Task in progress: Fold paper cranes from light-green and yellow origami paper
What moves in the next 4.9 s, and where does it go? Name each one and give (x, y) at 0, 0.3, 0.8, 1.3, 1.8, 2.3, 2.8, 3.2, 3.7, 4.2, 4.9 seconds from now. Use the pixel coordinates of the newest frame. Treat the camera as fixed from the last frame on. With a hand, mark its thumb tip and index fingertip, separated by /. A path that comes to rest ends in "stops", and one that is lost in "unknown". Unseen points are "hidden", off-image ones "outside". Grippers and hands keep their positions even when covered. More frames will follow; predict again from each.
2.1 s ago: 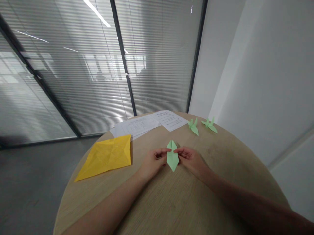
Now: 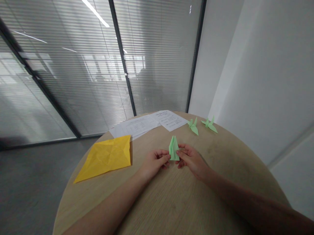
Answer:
left hand: (173, 155)/(172, 158) (173, 157)/(170, 159) (172, 156)/(171, 158) (170, 156)/(166, 155) (171, 155)/(166, 152) (169, 157)/(168, 157) (170, 154)/(169, 156) (169, 155)/(167, 155) (168, 156)/(169, 158) (173, 153)/(168, 154) (171, 154)/(168, 149)
right hand: (175, 152)/(175, 149) (173, 157)/(176, 157) (172, 160)/(171, 156) (172, 159)/(173, 156) (173, 155)/(178, 151) (173, 157)/(177, 153) (174, 155)/(174, 157) (172, 158)/(178, 155) (172, 157)/(171, 156) (172, 157)/(170, 157) (173, 155)/(176, 151)

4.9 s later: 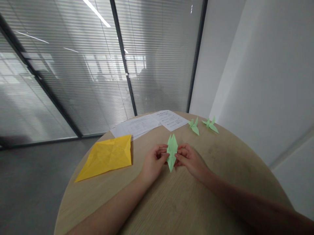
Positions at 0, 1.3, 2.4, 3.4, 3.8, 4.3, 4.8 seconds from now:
light-green paper crane: (172, 153) (173, 156) (173, 156) (174, 156) (174, 164) stops
left hand: (171, 154)/(168, 149) (172, 157)/(169, 161) (170, 154)/(169, 158) (174, 154)/(172, 153) (166, 148)/(167, 142) (162, 152)/(166, 150) (162, 152)/(167, 153)
right hand: (173, 155)/(176, 151) (172, 157)/(172, 157) (176, 153)/(173, 160) (172, 157)/(174, 151) (170, 165)/(169, 164) stops

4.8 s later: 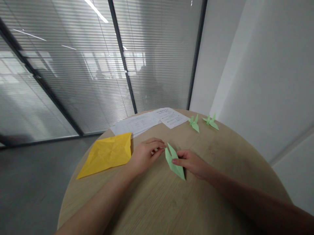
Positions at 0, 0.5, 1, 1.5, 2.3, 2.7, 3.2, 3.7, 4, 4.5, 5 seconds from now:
light-green paper crane: (175, 162) (174, 161) (174, 161) (174, 159) (179, 149) (179, 150) (176, 153) (178, 155) (176, 160) (176, 163) (177, 163)
left hand: (162, 149)/(167, 150) (165, 149)/(166, 150) (168, 148)/(164, 146) (168, 145)/(167, 147) (172, 150)/(168, 158) (176, 156)/(172, 163) (173, 155)/(170, 159) (173, 160)/(171, 158) (176, 160)/(168, 166) (174, 165)/(168, 170) (173, 164)/(167, 170)
right hand: (170, 162)/(170, 163) (170, 162)/(170, 163) (170, 162)/(171, 162) (171, 160)/(171, 161) (177, 149)/(177, 146) (177, 150)/(178, 149) (180, 147)/(178, 149) (176, 155)/(177, 157) (176, 157)/(180, 161) (177, 164)/(183, 168) (179, 164)/(184, 167)

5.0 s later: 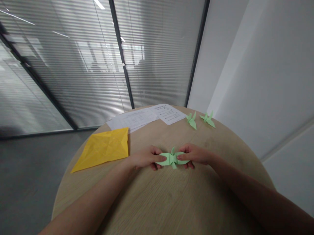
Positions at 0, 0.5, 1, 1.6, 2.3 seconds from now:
light-green paper crane: (173, 159) (168, 147) (168, 142) (206, 129) (224, 129)
left hand: (170, 160)/(163, 165) (167, 148)/(163, 152) (168, 144)/(165, 151) (163, 139)/(163, 149) (164, 140)/(163, 151)
right hand: (175, 159)/(180, 162) (181, 136)/(179, 137) (174, 143)/(175, 143) (211, 124)/(211, 126) (226, 124)/(226, 126)

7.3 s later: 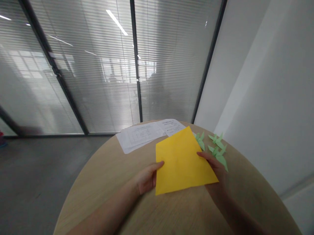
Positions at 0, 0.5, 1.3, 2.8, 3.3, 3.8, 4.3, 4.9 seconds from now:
yellow origami paper sheet: (183, 163) (171, 165) (171, 169) (173, 173) stops
left hand: (164, 163)/(170, 164) (160, 158)/(163, 160) (152, 160)/(154, 158) (165, 177)/(164, 164) (158, 169)/(158, 159) (158, 169)/(158, 160) (163, 173)/(170, 171) (165, 185)/(162, 162)

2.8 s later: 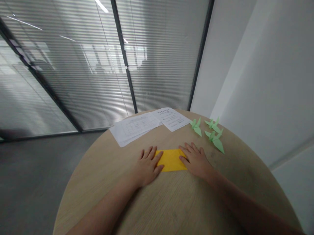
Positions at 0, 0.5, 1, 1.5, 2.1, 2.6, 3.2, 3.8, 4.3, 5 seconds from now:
yellow origami paper sheet: (171, 160) (170, 160) (169, 160) (169, 162) (168, 160) (167, 161) (168, 160) (165, 160) (167, 158) (159, 177)
left hand: (163, 164)/(162, 152) (156, 158)/(155, 149) (156, 158)/(155, 149) (161, 162)/(167, 158) (164, 172)/(159, 151) (157, 158)/(152, 147) (149, 152)/(145, 154) (149, 152)/(146, 152) (154, 153)/(154, 147) (160, 157)/(160, 162)
right hand: (181, 156)/(179, 147) (182, 155)/(182, 150) (181, 159)/(177, 142) (178, 162)/(170, 162) (175, 161)/(175, 147) (178, 158)/(178, 148) (184, 152)/(185, 149) (181, 154)/(181, 150) (182, 150)/(181, 151) (173, 173)/(171, 169)

